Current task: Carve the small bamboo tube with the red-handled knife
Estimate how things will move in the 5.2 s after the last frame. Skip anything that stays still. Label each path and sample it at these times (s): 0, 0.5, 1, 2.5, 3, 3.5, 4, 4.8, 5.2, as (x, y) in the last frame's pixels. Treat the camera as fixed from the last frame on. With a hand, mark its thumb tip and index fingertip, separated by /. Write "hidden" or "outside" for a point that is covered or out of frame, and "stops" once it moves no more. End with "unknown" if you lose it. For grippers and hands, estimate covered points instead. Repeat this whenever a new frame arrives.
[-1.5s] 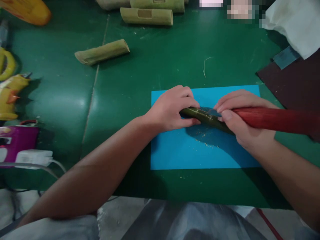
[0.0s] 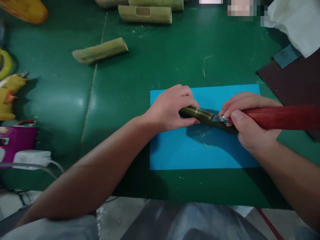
red-handled carving knife: (270, 118) (269, 116) (276, 104) (261, 74) (260, 75) (260, 74) (257, 75) (260, 74) (252, 73)
left hand: (197, 118)/(196, 111) (197, 119)/(198, 110) (200, 122)/(201, 115) (208, 119)/(206, 115) (206, 119)/(206, 114) (205, 120)/(206, 113) stops
right hand: (224, 109)/(224, 120) (223, 109)/(223, 116) (215, 99)/(221, 110) (207, 82)/(225, 104) (215, 85)/(227, 102) (215, 83)/(224, 100) (210, 84)/(223, 103) (213, 81)/(221, 100) (207, 85)/(223, 101)

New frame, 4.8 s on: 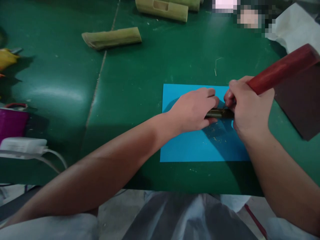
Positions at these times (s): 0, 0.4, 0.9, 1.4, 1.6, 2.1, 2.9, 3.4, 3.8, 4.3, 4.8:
red-handled carving knife: (271, 77) (264, 76) (270, 77) (255, 80) (271, 73) (264, 76) (267, 78) (264, 77) (262, 77) (271, 87) (276, 95)
right hand: (226, 80)/(233, 98) (220, 84)/(235, 99) (228, 84)/(234, 98) (218, 86)/(230, 98) (225, 83)/(238, 99) (224, 85)/(231, 96) (227, 85)/(232, 98) (225, 84)/(231, 97) (223, 85)/(231, 96) (227, 85)/(233, 100) (235, 86)/(240, 105)

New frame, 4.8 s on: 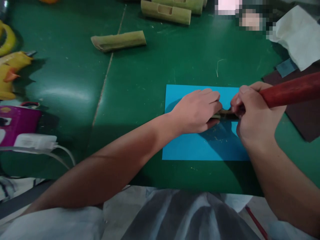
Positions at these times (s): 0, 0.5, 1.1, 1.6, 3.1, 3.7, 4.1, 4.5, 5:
red-handled carving knife: (276, 95) (273, 92) (257, 79) (274, 75) (262, 75) (272, 76) (264, 77) (256, 76) (264, 76)
small dark green bamboo tube: (223, 115) (221, 117) (218, 112) stops
right hand: (236, 87)/(241, 105) (232, 88)/(239, 103) (217, 79)/(230, 96) (230, 85)/(241, 99) (224, 81)/(232, 94) (224, 80)/(238, 99) (225, 81)/(232, 97) (221, 86)/(231, 96) (226, 79)/(233, 95)

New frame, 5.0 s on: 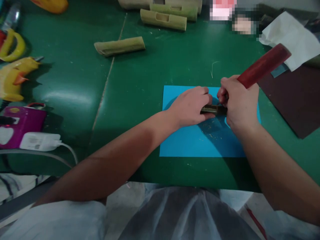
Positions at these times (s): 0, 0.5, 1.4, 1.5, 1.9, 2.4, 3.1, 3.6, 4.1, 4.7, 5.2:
red-handled carving knife: (253, 75) (244, 75) (262, 84) (264, 84) (260, 84) (259, 84) (249, 79) (257, 77) (248, 79) (271, 79) (256, 83)
left hand: (210, 114)/(206, 108) (209, 114)/(208, 108) (211, 118)/(209, 112) (210, 117)/(210, 111) (208, 116)/(211, 109) (208, 116)/(212, 109) (211, 117)/(208, 111) (209, 116)/(208, 109) (211, 115)/(210, 109) (201, 116)/(202, 111) (208, 119)/(207, 111)
right hand: (220, 79)/(226, 94) (214, 85)/(224, 95) (220, 81)/(229, 101) (222, 82)/(230, 101) (220, 79)/(228, 99) (221, 81)/(228, 98) (215, 85)/(229, 100) (220, 82)/(229, 97) (214, 86)/(226, 98) (231, 72)/(236, 98) (219, 76)/(228, 100)

